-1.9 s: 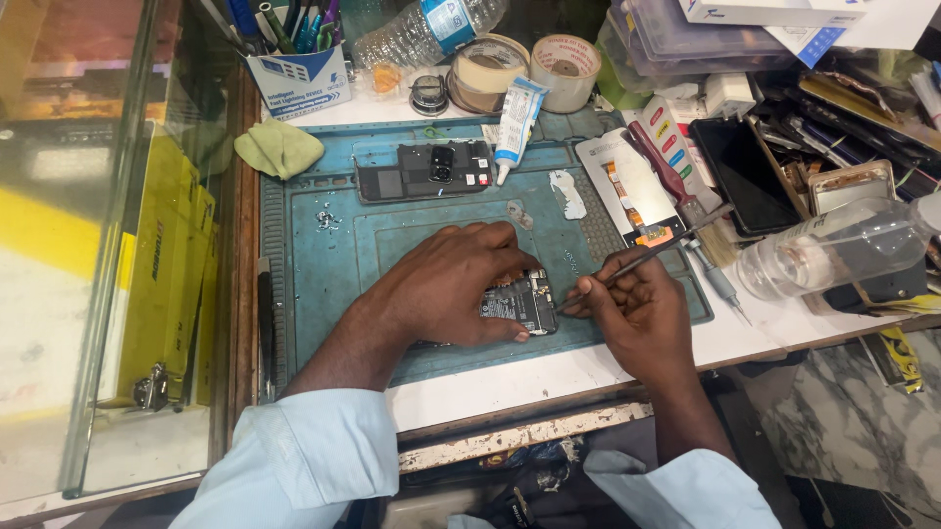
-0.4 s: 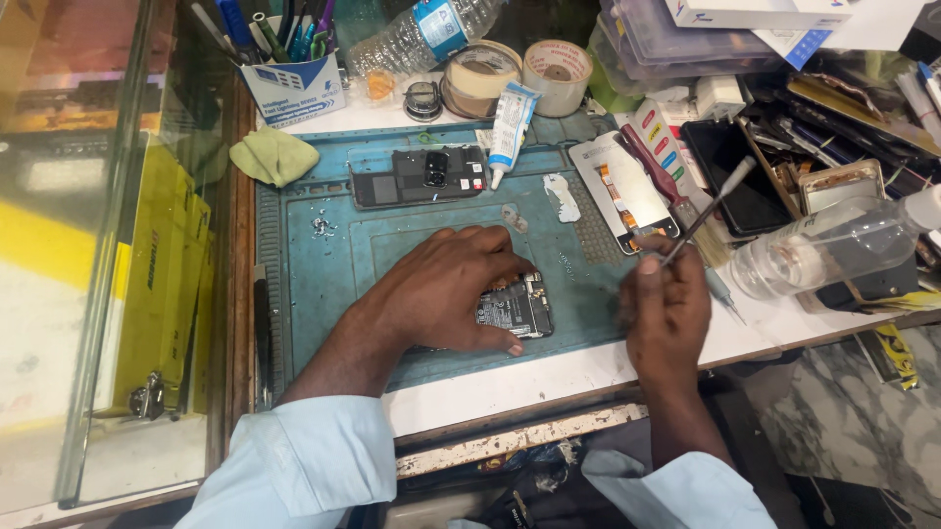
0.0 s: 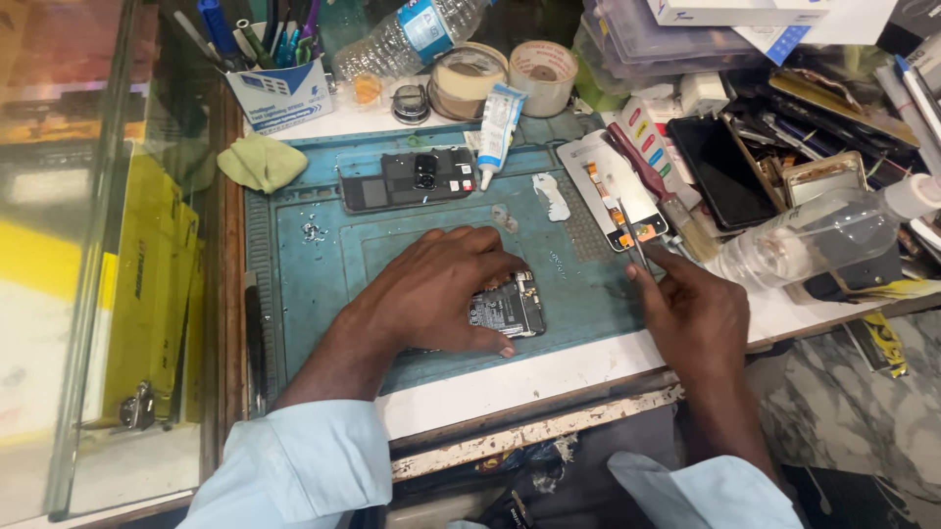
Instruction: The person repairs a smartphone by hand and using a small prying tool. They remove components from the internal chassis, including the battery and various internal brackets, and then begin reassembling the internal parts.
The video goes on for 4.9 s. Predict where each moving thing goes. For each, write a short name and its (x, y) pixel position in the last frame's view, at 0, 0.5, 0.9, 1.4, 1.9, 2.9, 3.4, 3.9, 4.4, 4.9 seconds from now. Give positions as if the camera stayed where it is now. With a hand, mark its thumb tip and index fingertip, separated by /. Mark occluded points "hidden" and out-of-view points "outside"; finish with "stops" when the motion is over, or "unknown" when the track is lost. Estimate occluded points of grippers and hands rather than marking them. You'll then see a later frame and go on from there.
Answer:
thin metal prying tool: (634, 242) (620, 245) (611, 252) stops
left hand: (495, 361)/(520, 274) (503, 360)/(507, 271) (504, 357)/(509, 276) (500, 356)/(502, 286) (500, 357)/(504, 280) (495, 342)/(493, 295) (492, 304)/(498, 285) (496, 352)/(500, 287) (497, 356)/(503, 285) (495, 356)/(511, 267)
right hand: (632, 271)/(649, 248) (631, 265)/(643, 249) (736, 256)/(739, 251) (668, 276)/(671, 264) (608, 279)/(609, 266) (502, 311)/(507, 299) (424, 348)/(429, 336) (620, 258)/(631, 255) (640, 259)/(647, 251) (607, 298)/(607, 287)

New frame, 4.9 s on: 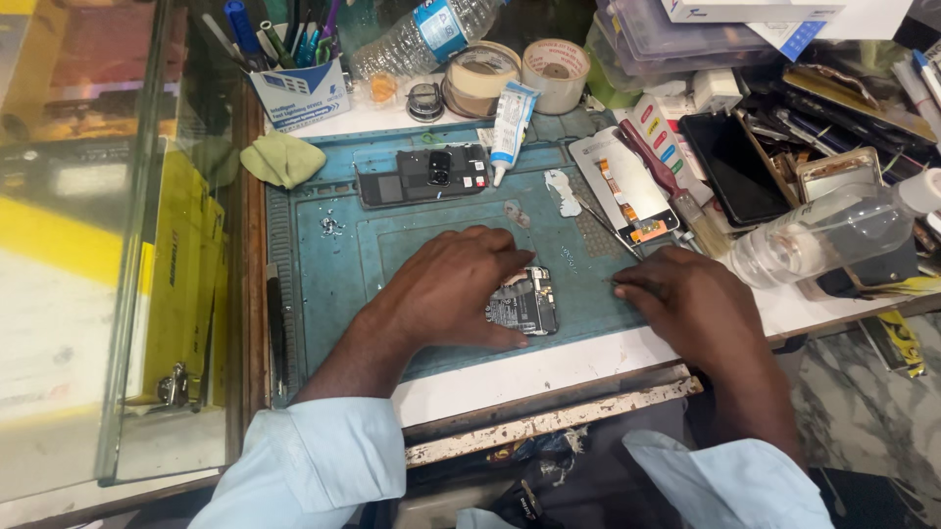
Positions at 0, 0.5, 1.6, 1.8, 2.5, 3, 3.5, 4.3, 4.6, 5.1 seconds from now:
left hand: (509, 346)/(526, 259) (509, 348)/(529, 259) (512, 345)/(524, 269) (512, 345)/(522, 271) (508, 347)/(517, 278) (510, 352)/(516, 276) (491, 256)/(486, 241) (489, 264)/(484, 252) (488, 259)/(485, 254) (449, 218)/(444, 208)
right hand: (621, 291)/(621, 280) (621, 299)/(628, 289) (621, 303)/(624, 294) (612, 296)/(621, 292) (610, 297)/(618, 293) (603, 287)/(617, 287) stops

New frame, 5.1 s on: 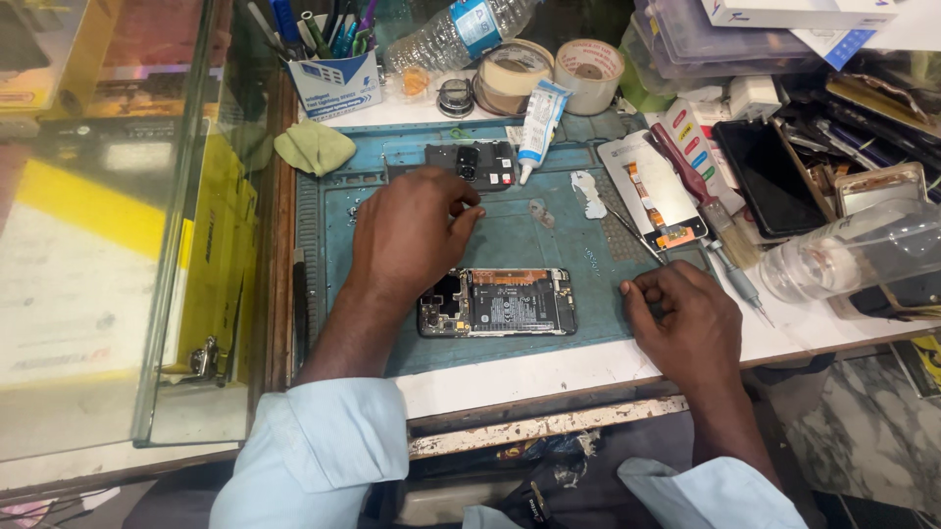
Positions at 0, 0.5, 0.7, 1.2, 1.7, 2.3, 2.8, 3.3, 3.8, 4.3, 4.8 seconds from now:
thin metal prying tool: (651, 250) (651, 250) (651, 250) (651, 250) (651, 250) (651, 250) (651, 250) (650, 251) (657, 235) (558, 203) (587, 204)
left hand: (476, 215)/(471, 204) (480, 240)/(477, 233) (456, 271)/(460, 261) (448, 300)/(443, 267) (448, 280)/(446, 270) (450, 287)/(442, 276) (444, 263)/(438, 257) (455, 252)/(456, 242) (457, 247)/(452, 239) (466, 261)/(453, 252) (494, 260)/(493, 246)
right hand: (625, 287)/(640, 292) (623, 286)/(638, 291) (622, 285)/(637, 290) (621, 286)/(639, 292) (619, 286)/(636, 292) (620, 287)/(638, 293) (626, 283)/(638, 287) (665, 273)/(679, 264) (634, 231)/(630, 213) (543, 216)/(553, 194) (538, 226)/(531, 220)

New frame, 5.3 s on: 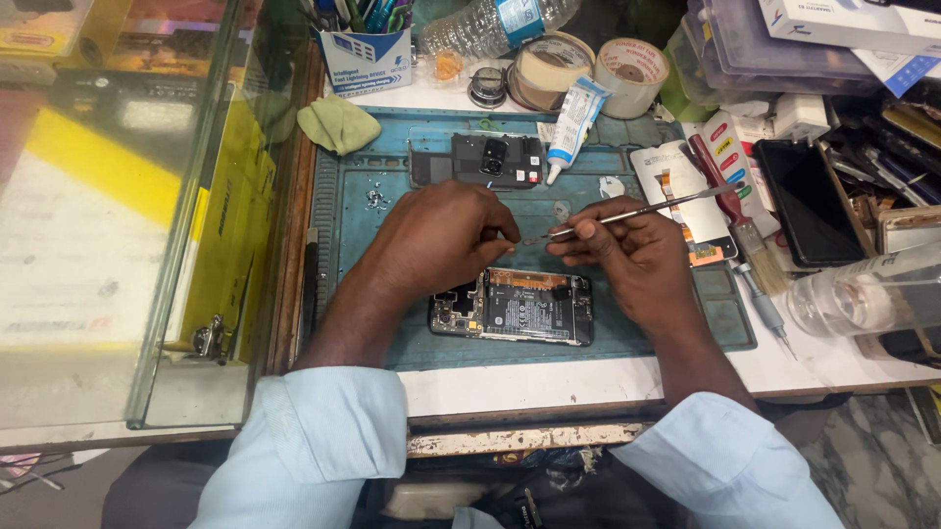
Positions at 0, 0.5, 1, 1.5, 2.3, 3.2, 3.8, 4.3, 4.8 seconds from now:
thin metal prying tool: (641, 212) (631, 216) (647, 204) (647, 207) (626, 226) (656, 201) (663, 205) (640, 245) (626, 239)
left hand: (504, 249)/(511, 239) (512, 253)/(517, 241) (499, 252)/(498, 247) (498, 259)/(498, 251) (497, 259)/(497, 249) (498, 259)/(496, 249) (498, 260)/(495, 251) (514, 252)/(513, 240) (520, 245)/(513, 241)
right hand: (587, 222)/(573, 219) (586, 223)/(572, 220) (597, 218)/(600, 216) (590, 220)/(588, 217) (578, 224)/(571, 213) (607, 209)/(606, 209) (613, 207)/(606, 209) (590, 241)/(575, 227) (589, 240)/(574, 226)

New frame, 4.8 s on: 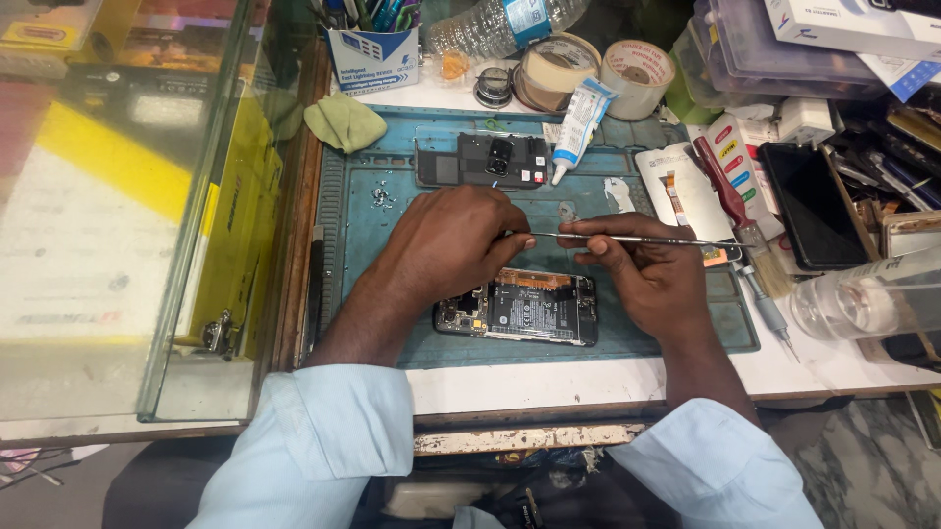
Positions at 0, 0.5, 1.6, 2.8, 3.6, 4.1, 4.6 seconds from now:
thin metal prying tool: (632, 240) (639, 222) (618, 237) (644, 211) (664, 212) (632, 220) (630, 219)
small black camera lens cover: (498, 156) (498, 156) (498, 156) (498, 156) (514, 148) (563, 219) (571, 225)
left hand: (526, 245)/(518, 241) (504, 250)/(496, 235) (462, 185)/(447, 155) (512, 190)/(493, 144) (506, 171)/(508, 116) (551, 242)/(562, 211) (570, 238)/(580, 221)
right hand: (594, 240)/(580, 226) (596, 213)/(590, 204) (575, 223)/(572, 204) (629, 203)/(627, 226) (646, 201)/(635, 225) (590, 233)/(593, 203) (597, 227)/(594, 225)

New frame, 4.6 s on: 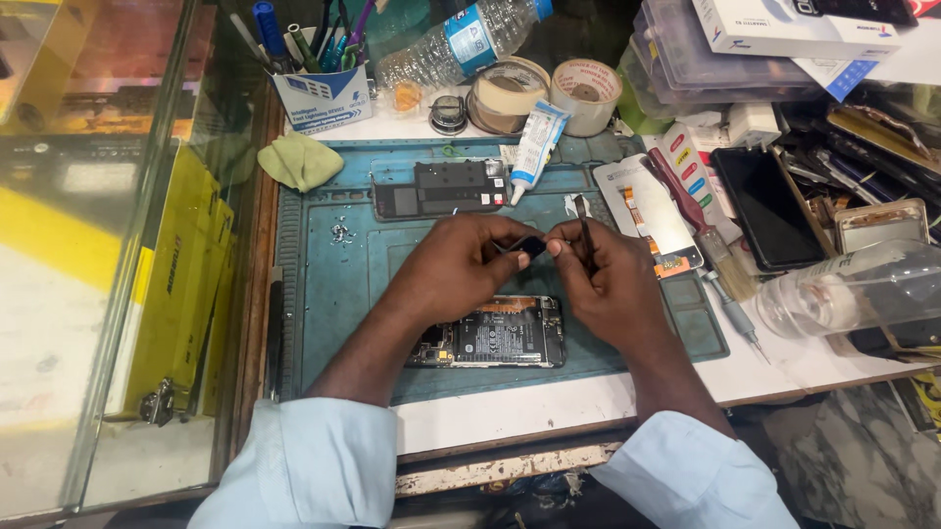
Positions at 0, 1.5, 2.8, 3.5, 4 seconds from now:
thin metal prying tool: (587, 235) (559, 259) (629, 247) (633, 244) (646, 229)
small black camera lens cover: (529, 247) (532, 254) (509, 224) (507, 225) (515, 245)
left hand: (529, 260)/(539, 242) (531, 260)/(545, 256) (508, 230)/(526, 219) (507, 230)/(525, 220) (518, 249)/(538, 241)
right hand: (556, 246)/(552, 244) (544, 258)/(557, 249) (581, 231)/(580, 238) (572, 232)/(576, 222) (593, 230)/(595, 232)

